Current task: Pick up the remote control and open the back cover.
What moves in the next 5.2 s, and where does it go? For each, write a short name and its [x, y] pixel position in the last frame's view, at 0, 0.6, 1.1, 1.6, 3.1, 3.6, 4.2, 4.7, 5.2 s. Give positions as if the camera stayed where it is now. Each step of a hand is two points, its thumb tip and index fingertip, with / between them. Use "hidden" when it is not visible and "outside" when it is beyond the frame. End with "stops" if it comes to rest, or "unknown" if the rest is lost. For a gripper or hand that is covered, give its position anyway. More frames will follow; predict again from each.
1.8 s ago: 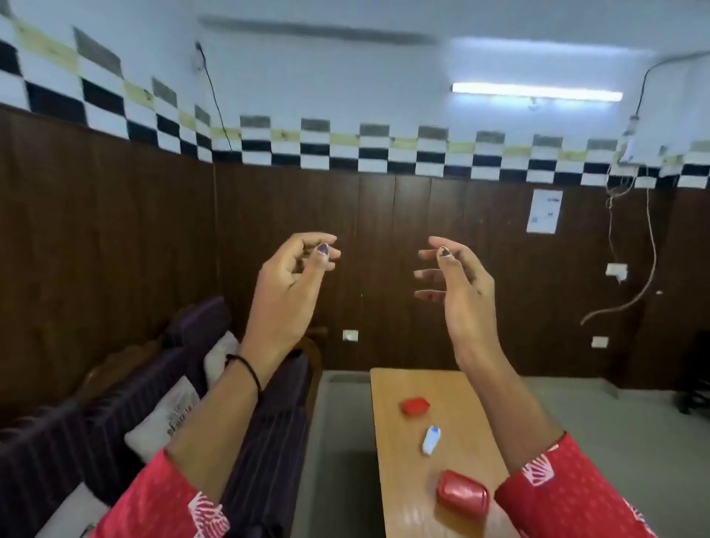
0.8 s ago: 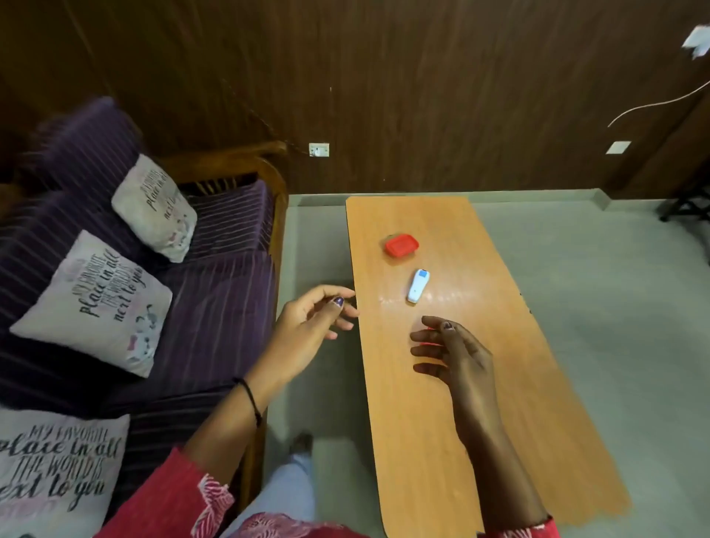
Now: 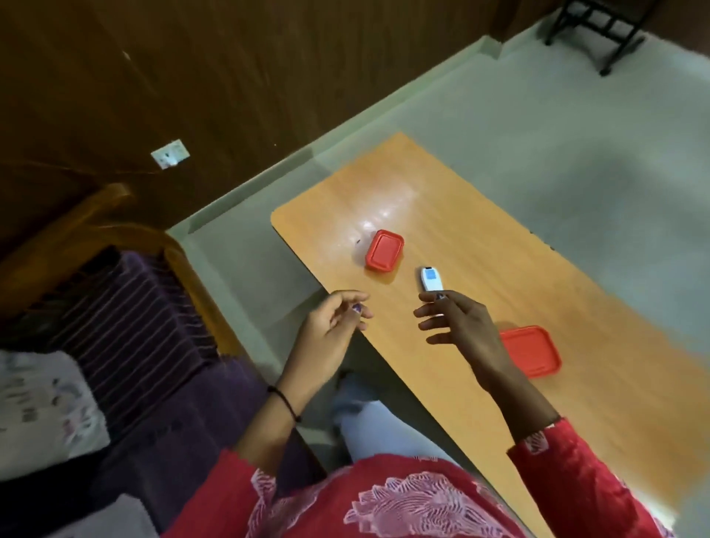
white remote control: [432, 282] [432, 282] [432, 282] [432, 282] [408, 301] [411, 301] [414, 313] [414, 317] [420, 322]
white battery cover: [437, 306] [437, 306] [437, 306] [437, 306] [405, 316] [398, 315] [425, 319] [424, 311] [430, 313]
left hand: [356, 307]/[369, 298] [389, 253]/[400, 256] [381, 290]/[389, 291] [304, 337]/[310, 344] [403, 297]/[410, 296] [404, 305]/[417, 297] [399, 307]/[408, 299] [403, 318]/[415, 306] [408, 326]/[418, 313]
right hand: [440, 298]/[419, 297] [447, 274]/[436, 267] [404, 310]/[401, 302] [337, 357]/[336, 347] [391, 308]/[408, 307] [400, 309]/[406, 303] [423, 315]/[429, 314] [418, 312]/[422, 305] [429, 315]/[425, 310]

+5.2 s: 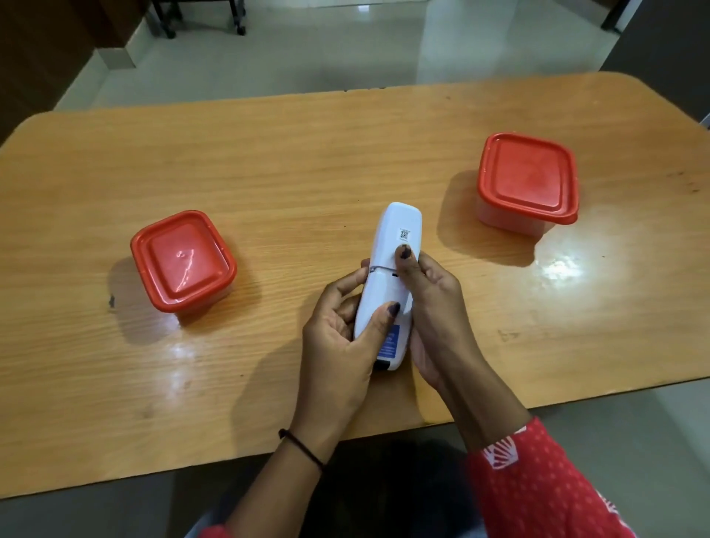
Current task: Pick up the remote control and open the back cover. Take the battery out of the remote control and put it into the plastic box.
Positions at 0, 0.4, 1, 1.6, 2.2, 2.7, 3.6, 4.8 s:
white remote control: [388, 286] [359, 300] [338, 335] [323, 301] [349, 298] [350, 279] [346, 286] [349, 287]
white battery cover: [398, 236] [383, 256] [376, 308] [445, 260] [442, 277] stops
blue battery: hidden hidden hidden [344, 260] [388, 270] [369, 303] [360, 308] [407, 300]
blue battery: hidden hidden hidden [353, 264] [392, 278] [360, 305] [351, 309] [351, 310]
left hand: [392, 309]/[375, 269] [359, 308]/[355, 272] [351, 354]/[352, 310] [347, 330]/[331, 275] [353, 328]/[332, 259] [332, 302]/[332, 257] [380, 334]/[339, 256] [384, 347]/[339, 255]
right hand: [399, 246]/[377, 253] [397, 285]/[378, 222] [379, 327]/[352, 273] [457, 229]/[446, 269] [400, 300]/[378, 236] [339, 307]/[372, 291] [368, 288]/[354, 284] [399, 304]/[396, 289]

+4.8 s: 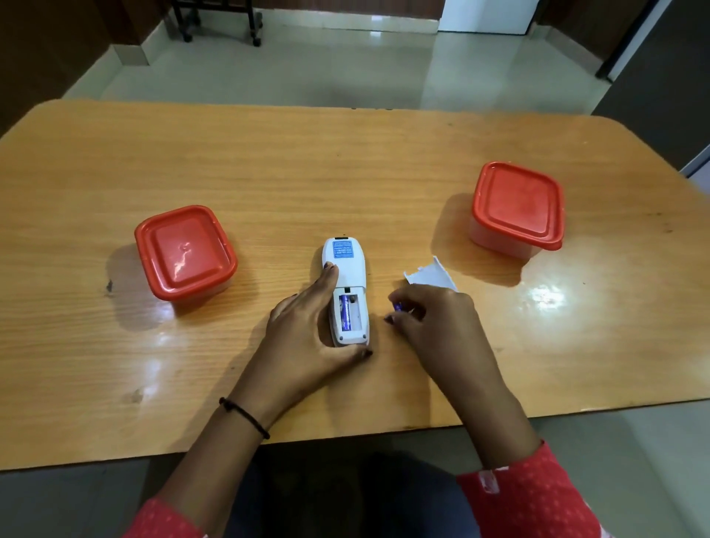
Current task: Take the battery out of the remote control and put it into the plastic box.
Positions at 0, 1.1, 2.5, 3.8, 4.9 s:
blue battery: [399, 307] hidden [439, 325] stops
blue battery: [345, 313] hidden [411, 317] stops
large clear plastic box: [511, 230] [511, 230] [513, 229] outside [408, 496]
large red lid: [518, 205] [518, 205] [522, 202] [441, 440] [630, 277]
left hand: [375, 350]/[339, 259] [366, 342]/[337, 265] [438, 248]/[443, 217] [267, 385]/[438, 311] outside/[380, 406]
right hand: [392, 311]/[389, 297] [348, 287]/[344, 290] [531, 254]/[541, 203] unknown

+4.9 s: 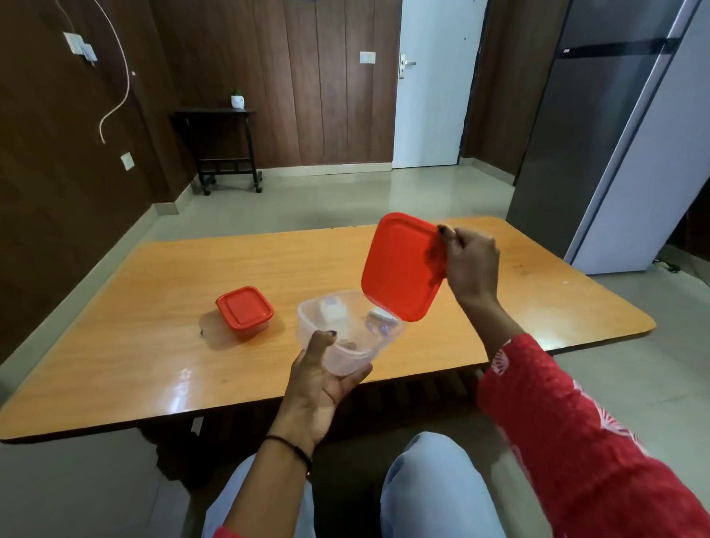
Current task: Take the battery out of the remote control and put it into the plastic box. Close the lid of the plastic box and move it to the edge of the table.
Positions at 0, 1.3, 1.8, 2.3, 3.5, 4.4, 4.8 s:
blue battery: [386, 332] [386, 332] [387, 330] [436, 294] [462, 316] hidden hidden
blue battery: [371, 331] [371, 331] [372, 327] [400, 299] [455, 329] hidden hidden
large clear plastic box: [348, 332] [447, 293] [445, 293] [445, 293] [448, 312] [448, 329] [443, 327]
large red lid: [404, 266] [489, 317] [496, 312] [496, 312] [518, 307] [450, 318] [455, 328]
left hand: [342, 334]/[342, 323] [447, 305]/[428, 300] [377, 324]/[363, 331] [399, 294]/[388, 303] [422, 322]/[416, 304] [430, 319]/[426, 318] [430, 327]/[424, 317]
right hand: [446, 224]/[443, 255] [491, 299]/[485, 289] [390, 328]/[397, 331] [439, 299]/[443, 299] [541, 328]/[530, 313] [451, 288]/[450, 292] [461, 295]/[463, 319]

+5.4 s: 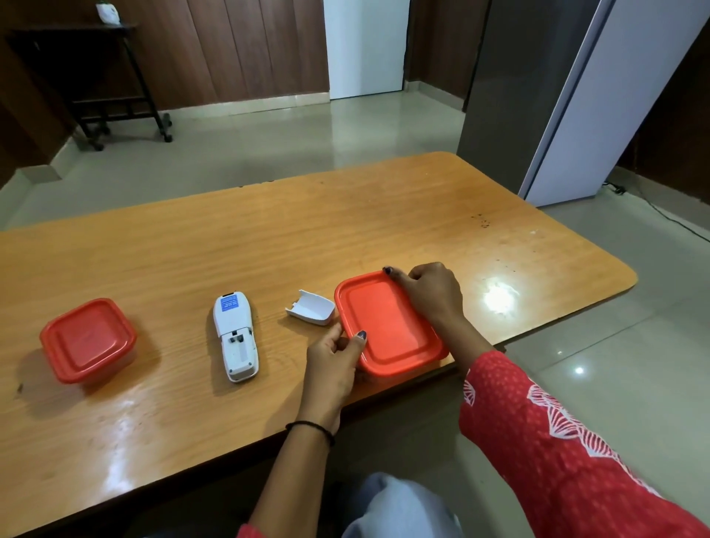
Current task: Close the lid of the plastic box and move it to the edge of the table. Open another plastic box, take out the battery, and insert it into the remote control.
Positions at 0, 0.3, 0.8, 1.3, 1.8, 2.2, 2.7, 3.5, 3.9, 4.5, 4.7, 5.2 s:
large clear plastic box: [388, 333] [386, 344] [378, 372] [353, 326] [382, 356] [426, 237] [435, 189] [433, 165] stops
large red lid: [389, 322] [389, 336] [378, 366] [353, 314] [382, 347] [427, 225] [436, 174] [433, 153] stops
left hand: [363, 330]/[368, 315] [354, 296]/[359, 299] [331, 288]/[358, 303] [248, 310]/[279, 298] [280, 354]/[330, 359] [385, 214]/[406, 213] [417, 175]/[413, 172] [418, 157]/[417, 151] [365, 130]/[373, 123] [92, 402]/[79, 387] [46, 385]/[35, 369] [42, 380]/[42, 367]
right hand: [387, 264]/[412, 296] [399, 266]/[421, 304] [400, 274]/[416, 330] [458, 295]/[397, 332] [465, 285]/[453, 354] [495, 221]/[485, 229] [467, 172]/[466, 177] [476, 150]/[474, 150] [424, 151]/[415, 146] [211, 373]/[200, 361] [159, 373]/[158, 356] [52, 373]/[74, 330]

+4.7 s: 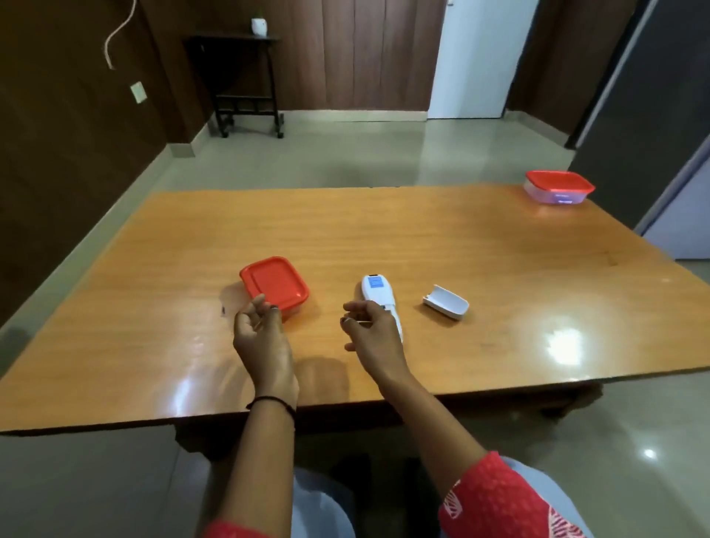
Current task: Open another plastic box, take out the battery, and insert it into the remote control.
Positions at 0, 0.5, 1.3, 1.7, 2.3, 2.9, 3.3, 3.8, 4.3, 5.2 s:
small clear plastic box: [276, 296] [274, 292] [314, 316] [310, 291] [306, 314] [245, 325] stops
small red lid: [274, 284] [271, 279] [313, 301] [324, 281] [318, 288] [303, 275] [289, 275] stops
blue battery: hidden hidden hidden hidden [318, 322] [269, 327] [274, 327] [272, 327] [395, 291] [387, 315]
blue battery: hidden hidden hidden hidden [315, 331] [268, 337] [273, 334] [270, 337] [268, 332] [268, 332]
left hand: [275, 308]/[269, 295] [249, 306]/[245, 297] [288, 282]/[301, 292] [328, 284]/[305, 277] [308, 301]/[292, 280] [221, 305]/[233, 305] [227, 317]/[199, 304] [219, 330]/[203, 298] [352, 305]/[347, 275] [395, 333]/[375, 293]
right hand: [346, 319]/[343, 307] [258, 302]/[270, 275] [332, 307]/[322, 296] [314, 273]/[308, 275] [330, 246]/[323, 243] [305, 243]/[310, 254] [257, 310]/[246, 294] [269, 328]/[262, 317] [397, 288]/[395, 279] [395, 326]/[395, 326]

